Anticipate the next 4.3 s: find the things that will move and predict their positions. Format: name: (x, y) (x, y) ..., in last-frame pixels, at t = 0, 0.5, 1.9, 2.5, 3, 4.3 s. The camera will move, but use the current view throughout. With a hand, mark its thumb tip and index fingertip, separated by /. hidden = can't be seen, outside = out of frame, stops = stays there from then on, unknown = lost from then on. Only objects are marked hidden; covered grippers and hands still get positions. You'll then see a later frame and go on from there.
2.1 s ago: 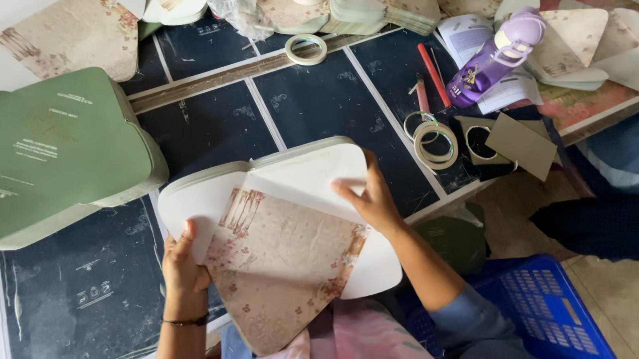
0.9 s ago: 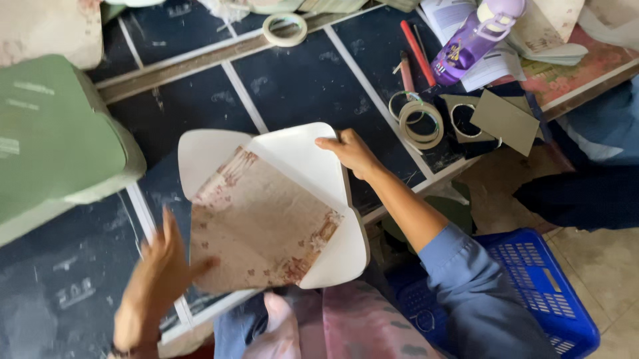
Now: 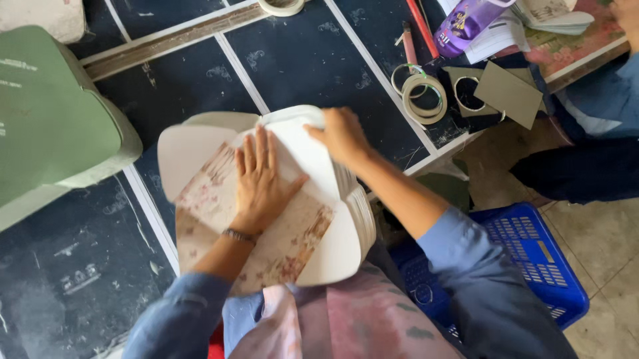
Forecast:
stack of floral-lined white envelope blanks: (266, 201) (266, 204) (265, 169) (264, 178) (253, 159) (249, 139)
left hand: (311, 185)/(272, 139) (305, 192)/(266, 147) (299, 165)/(262, 122) (301, 173)/(262, 132) (292, 155)/(249, 115) (287, 131)/(238, 96)
right hand: (306, 137)/(319, 127) (313, 148)/(334, 143) (267, 99)/(286, 81) (270, 106)/(285, 92) (236, 81)/(252, 62) (335, 100)/(336, 81)

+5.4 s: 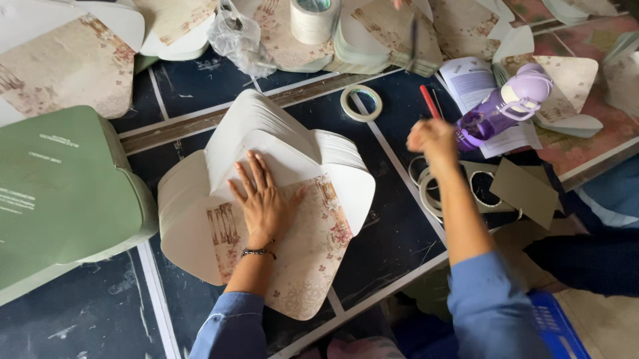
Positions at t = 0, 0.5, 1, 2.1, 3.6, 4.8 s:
stack of floral-lined white envelope blanks: (268, 202) (265, 200) (263, 197) (273, 204) (278, 217) (279, 225)
long red stick tool: (431, 106) (431, 106) (435, 110) (293, 157) (304, 211) (311, 166)
brown utility knife: (413, 38) (409, 99) (392, 135) stops
left hand: (307, 196)/(262, 163) (306, 196)/(261, 164) (307, 196)/(261, 165) (307, 213)/(266, 168) (303, 231)/(272, 195) (322, 254)/(277, 212)
right hand: (416, 131)/(415, 130) (396, 110)/(413, 100) (422, 132)/(422, 132) (287, 168)/(287, 159) (311, 230)/(309, 210) (310, 177)/(303, 162)

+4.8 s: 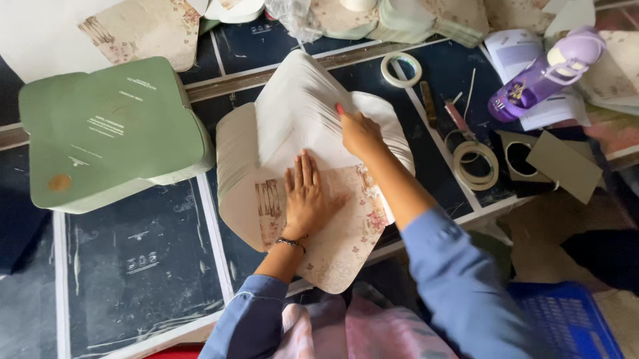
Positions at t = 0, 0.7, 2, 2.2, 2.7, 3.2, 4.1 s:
stack of floral-lined white envelope blanks: (313, 175) (316, 183) (315, 188) (316, 185) (314, 188) (313, 192) (310, 160)
long red stick tool: (347, 122) (352, 169) (357, 206) (358, 206) (362, 215) (434, 164) hidden
left hand: (350, 205)/(313, 163) (348, 222)/(315, 179) (345, 239)/(316, 191) (338, 211)/(319, 165) (349, 208)/(317, 165) (349, 212)/(316, 168) (343, 181)/(313, 140)
right hand: (346, 132)/(340, 119) (354, 188)/(352, 161) (367, 232)/(362, 211) (369, 233)/(363, 210) (371, 245)/(365, 215) (429, 175)/(443, 165) (366, 103)/(370, 93)

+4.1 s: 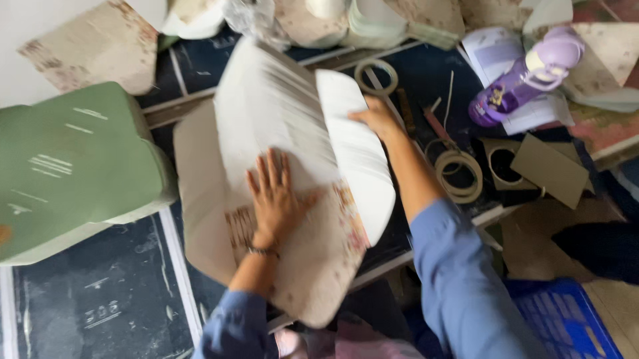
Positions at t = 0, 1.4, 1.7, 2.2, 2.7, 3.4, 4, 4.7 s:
stack of floral-lined white envelope blanks: (285, 182) (286, 173) (285, 173) (288, 180) (289, 181) (287, 187) (289, 184) (296, 193)
long red stick tool: hidden (309, 111) (307, 169) (330, 174) (323, 154) (345, 194) (247, 158) (259, 227)
left hand: (321, 202)/(286, 161) (324, 199)/(284, 153) (324, 212)/(285, 163) (327, 217)/(288, 172) (327, 222)/(289, 176) (331, 234)/(294, 187) (320, 236)/(318, 211) (333, 252)/(324, 223)
right hand: (340, 117)/(345, 106) (299, 105)/(299, 105) (318, 184)/(308, 167) (335, 195)/(330, 176) (326, 172)/(321, 153) (354, 222)/(345, 198) (248, 169)/(248, 160) (269, 237)/(271, 220)

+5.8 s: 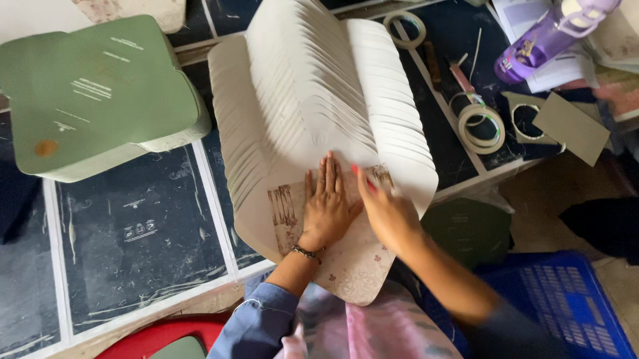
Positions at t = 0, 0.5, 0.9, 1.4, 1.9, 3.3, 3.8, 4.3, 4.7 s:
stack of floral-lined white envelope blanks: (319, 146) (321, 148) (323, 142) (320, 144) (318, 149) (321, 150) (319, 129) stops
long red stick tool: (368, 183) (369, 192) (375, 192) (398, 203) (355, 95) hidden (393, 35) (350, 63) (363, 129)
left hand: (366, 209)/(339, 169) (365, 220)/(339, 174) (358, 157)/(333, 110) (350, 139)/(312, 107) (350, 145)/(315, 111) (343, 152)/(316, 119) (337, 125)/(309, 94) (335, 124)/(306, 94) (332, 129)/(309, 99)
right hand: (377, 205)/(363, 175) (380, 215)/(364, 191) (383, 218)/(368, 191) (385, 194)/(366, 167) (344, 88)/(341, 86) (374, 92)/(381, 87) (365, 61)/(370, 47) (348, 73)/(345, 67) (370, 146)/(362, 125)

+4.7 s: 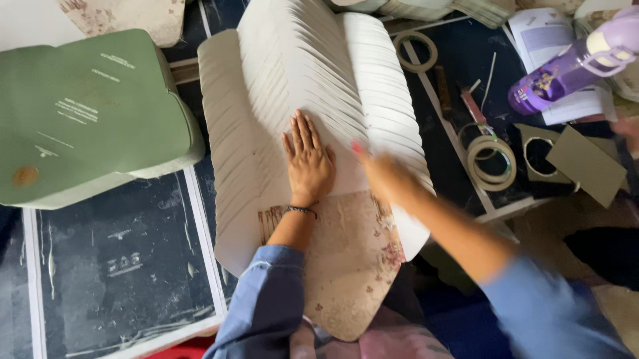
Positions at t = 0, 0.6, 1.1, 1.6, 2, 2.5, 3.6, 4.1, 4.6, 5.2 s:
long red stick tool: (364, 159) (365, 144) (433, 132) (432, 144) stops
right hand: (371, 175)/(364, 152) (367, 159)/(363, 129) (433, 155)/(439, 136) (339, 105)/(336, 108) (326, 113)/(332, 118) (334, 105)/(337, 107) (325, 88)/(329, 90) (327, 90)/(329, 90) (324, 76)/(333, 78) (325, 80)/(338, 71)

